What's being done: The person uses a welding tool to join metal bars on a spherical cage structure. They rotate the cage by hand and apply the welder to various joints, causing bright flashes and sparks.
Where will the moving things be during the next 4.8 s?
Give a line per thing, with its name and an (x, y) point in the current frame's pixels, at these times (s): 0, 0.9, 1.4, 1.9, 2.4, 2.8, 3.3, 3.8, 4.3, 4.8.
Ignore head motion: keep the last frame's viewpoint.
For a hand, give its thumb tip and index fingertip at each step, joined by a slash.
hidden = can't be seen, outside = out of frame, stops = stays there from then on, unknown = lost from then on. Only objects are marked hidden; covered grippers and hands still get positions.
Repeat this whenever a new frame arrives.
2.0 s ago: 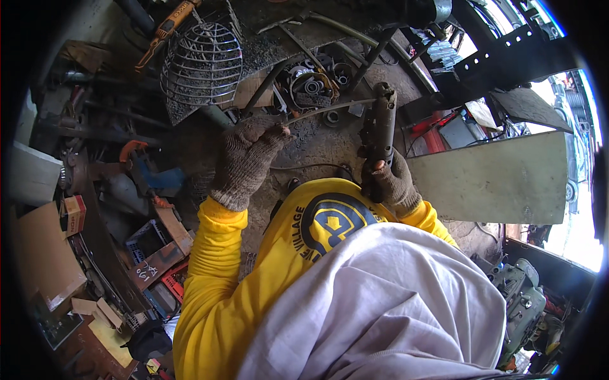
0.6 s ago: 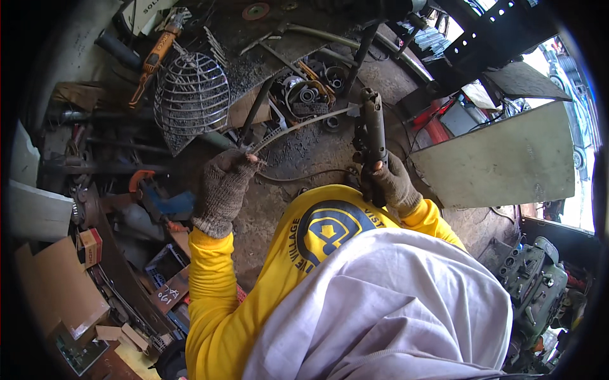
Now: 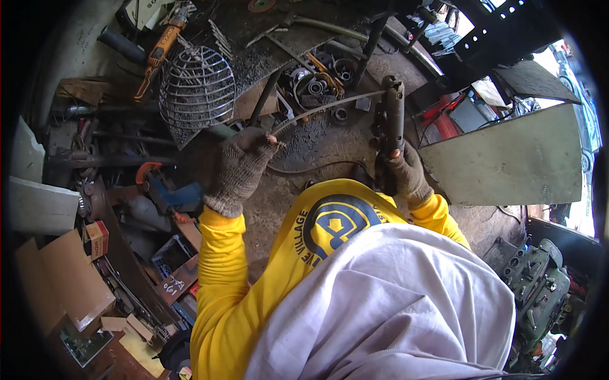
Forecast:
dark welding electrode holder: (391, 126) (414, 101) (400, 101) (392, 101) (390, 100) (394, 97) (368, 112) (367, 116) (383, 107) (393, 68)
thin welding rod: (325, 106) (335, 66) (336, 64) (334, 72) (332, 67) (332, 67) (325, 102) (326, 109) (307, 94) (329, 24)
left hand: (273, 140)/(270, 142) (249, 59)/(233, 50) (274, 86)/(271, 71) (254, 89)/(267, 86) (265, 78)/(292, 66) (259, 86)/(282, 73) (334, 106)/(317, 91) (331, 115)/(319, 110) (250, 72)/(229, 61) (172, 118)/(164, 113)
right hand: (394, 153)/(374, 145) (421, 114)/(397, 116) (409, 109)/(388, 117) (408, 110)/(379, 118) (401, 106)/(376, 117) (402, 106)/(379, 115) (373, 144)/(368, 129) (375, 150)/(364, 142) (381, 140)/(373, 127) (370, 90)/(378, 83)

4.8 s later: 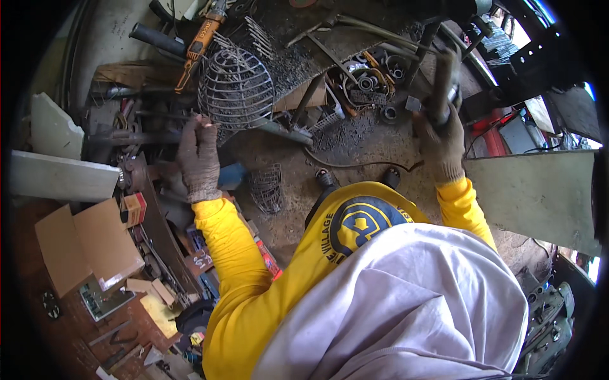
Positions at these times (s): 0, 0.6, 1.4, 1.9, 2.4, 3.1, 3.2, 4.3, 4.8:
dark welding electrode holder: (442, 90) (319, 22) (388, 69) (407, 177) (429, 173) (411, 179) (407, 184) (408, 179) (404, 168)
thin welding rod: (376, 32) (358, 38) (334, 47) (369, 90) (382, 104) (379, 98) (381, 98) (382, 96) (376, 84)
rounded metal bar cage: (237, 87) (237, 87) (237, 87) (245, 86) (243, 89) (246, 86) (249, 83) (259, 105) (256, 107)
left hand: (210, 124)/(202, 117) (227, 129)/(210, 112) (221, 119)/(204, 102) (231, 51)/(221, 37) (236, 45)/(236, 35) (210, 59)/(206, 54) (212, 58)/(209, 57) (228, 65)/(226, 68) (227, 81)/(231, 77)
right hand: (415, 113)/(426, 104) (303, 61)/(324, 46) (351, 92)/(365, 86) (373, 186)/(387, 171) (400, 188)/(408, 171) (379, 187)/(389, 173) (375, 189)/(385, 175) (375, 184)/(384, 175) (374, 176)/(382, 166)

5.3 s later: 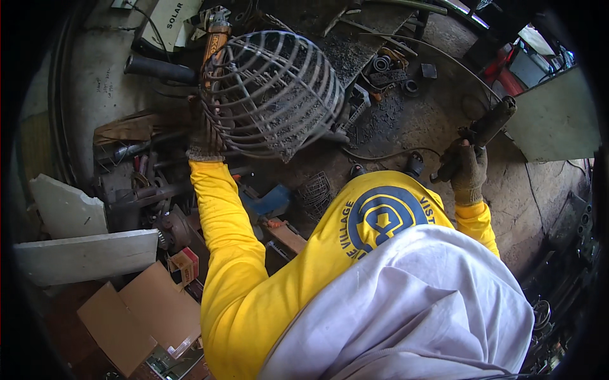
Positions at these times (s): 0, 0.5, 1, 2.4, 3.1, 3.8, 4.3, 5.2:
dark welding electrode holder: (485, 128) (485, 128) (481, 124) (478, 137) (482, 134) (479, 119) (482, 112) (475, 119)
thin welding rod: (436, 48) (434, 51) (425, 50) (423, 72) (423, 67) (425, 58) (426, 48) (416, 75)
rounded metal bar cage: (273, 94) (266, 87) (273, 85) (289, 116) (300, 125) (300, 125) (294, 127) (294, 139)
left hand: (190, 101)/(209, 94) (207, 110)/(215, 98) (232, 57)/(225, 64) (237, 74)/(238, 70) (301, 119)/(260, 107) (275, 132)/(230, 125) (260, 136)/(247, 156) (244, 160)/(256, 158)
right hand: (465, 142)/(461, 131) (466, 141)/(462, 129) (458, 142)/(456, 127) (457, 157)/(453, 141) (462, 153)/(457, 139) (466, 138)/(457, 126) (469, 131)/(460, 119) (459, 142)/(454, 129)

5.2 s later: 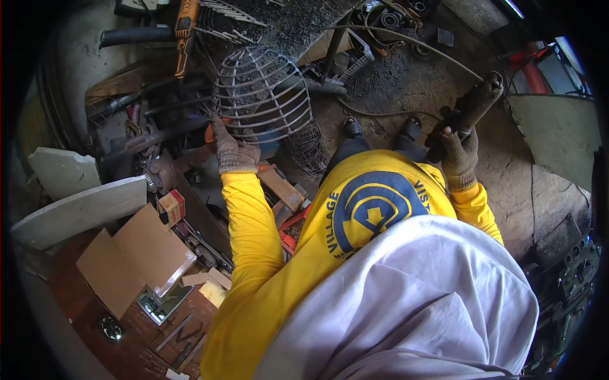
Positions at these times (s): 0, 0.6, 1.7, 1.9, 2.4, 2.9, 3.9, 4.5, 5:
dark welding electrode holder: (474, 106) (473, 99) (453, 142) (456, 142) (454, 139) (454, 139) (458, 140) stops
thin welding rod: (409, 38) (406, 32) (386, 60) (391, 61) (387, 60) (386, 64) (390, 58) (391, 62) (397, 68)
rounded metal bar cage: (262, 94) (256, 88) (247, 80) (248, 80) (246, 80) (245, 80) (249, 78) stops
left hand: (212, 114)/(227, 109) (208, 120)/(222, 103) (203, 110)/(220, 92) stops
right hand: (446, 128)/(446, 110) (452, 123)/(449, 105) (418, 154)/(427, 134) (420, 154)/(430, 132) (418, 150)/(429, 132) (417, 150)/(427, 133) (426, 151)/(432, 132) (426, 153)/(435, 136) (423, 154)/(441, 135)

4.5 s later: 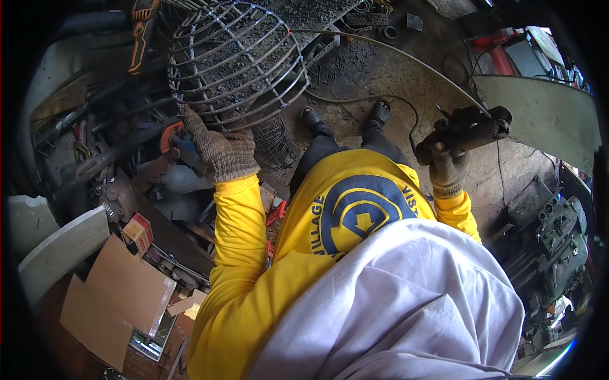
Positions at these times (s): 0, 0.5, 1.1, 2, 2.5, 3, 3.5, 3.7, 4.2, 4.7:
left hand: (183, 112)/(196, 93) (181, 113)/(194, 91) (182, 112)/(200, 89) (182, 113)/(195, 90) (186, 109)/(200, 85) (185, 111)/(198, 91) (188, 117)/(200, 114) (191, 115)/(205, 106) (185, 109)/(196, 94) (186, 108)/(200, 99)

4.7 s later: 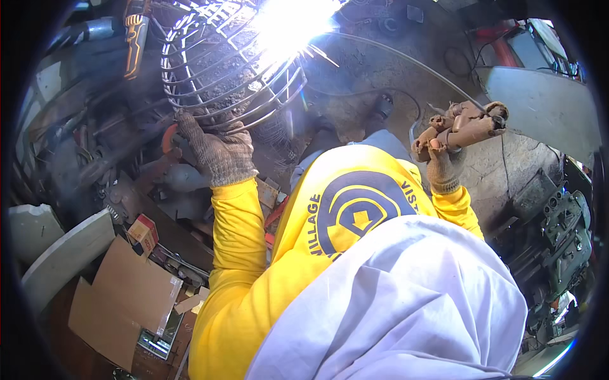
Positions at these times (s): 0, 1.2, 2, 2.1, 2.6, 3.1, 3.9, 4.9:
thin welding rod: (395, 51) (395, 56) (395, 58) (394, 59) (400, 49) (399, 60) (398, 63) (413, 58)
rounded metal bar cage: (233, 66) (240, 71) (243, 71) (243, 72) (244, 74) (246, 72) (244, 72) (239, 62)
left hand: (179, 113)/(192, 102) (173, 117)/(189, 108) (175, 119)/(191, 109) (176, 120)/(188, 112) (175, 121)/(193, 110) (179, 118)/(197, 107) (181, 121)/(195, 107) (177, 115)/(197, 88)
right hand: (432, 141)/(436, 122) (433, 142)/(436, 121) (432, 143)/(433, 127) (431, 142)/(435, 124) (434, 143)/(442, 124) (435, 147)/(434, 127) (435, 149)/(436, 131) (442, 147)/(445, 128)

